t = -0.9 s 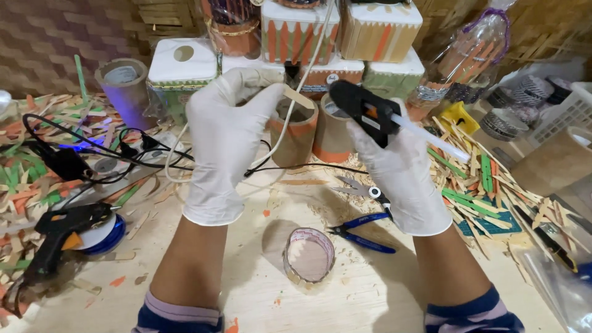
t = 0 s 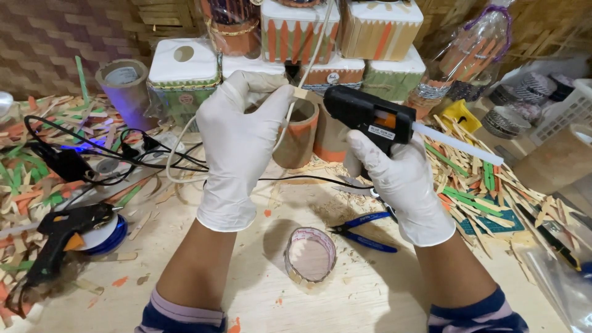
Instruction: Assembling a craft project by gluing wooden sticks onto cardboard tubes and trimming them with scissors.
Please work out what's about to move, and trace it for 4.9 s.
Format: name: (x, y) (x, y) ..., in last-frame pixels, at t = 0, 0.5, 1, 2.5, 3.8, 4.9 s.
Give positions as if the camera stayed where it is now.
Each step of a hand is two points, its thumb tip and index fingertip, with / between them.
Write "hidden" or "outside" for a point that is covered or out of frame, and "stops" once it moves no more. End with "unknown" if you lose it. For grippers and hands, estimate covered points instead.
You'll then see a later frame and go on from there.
black hot glue gun: (370, 113) (366, 117) (365, 117) (357, 120) (345, 109) (347, 105)
pointed wooden stick: (301, 93) (303, 95) (305, 94) (302, 99) (311, 110) (366, 194)
left hand: (285, 88)/(282, 93) (288, 91)/(286, 90) (293, 91)/(289, 90) (288, 94)/(288, 91) (290, 99)/(293, 91) (344, 289)/(325, 269)
right hand: (349, 133)/(349, 152) (344, 138)/(347, 163) (344, 136)/(350, 170) (338, 137)/(352, 172) (336, 127)/(350, 105) (377, 204)/(377, 204)

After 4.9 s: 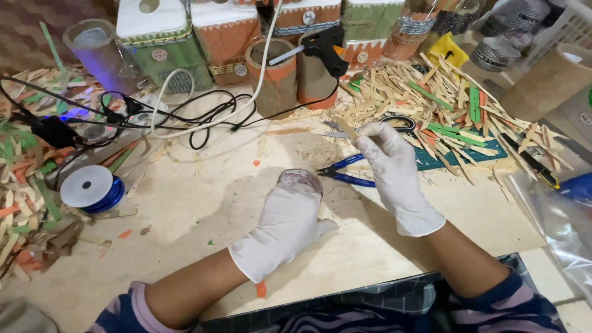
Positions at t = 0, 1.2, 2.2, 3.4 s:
pointed wooden stick: (346, 129) (310, 185) stops
short cardboard tube with glued sticks: (300, 188) (298, 172) (299, 174) (302, 176)
left hand: (332, 220)/(313, 205) (310, 189)/(310, 177) (304, 184)/(307, 174) (303, 187)/(306, 178)
right hand: (357, 136)/(357, 137) (326, 185)/(327, 188) (324, 190)/(327, 191) (324, 192)/(322, 192)

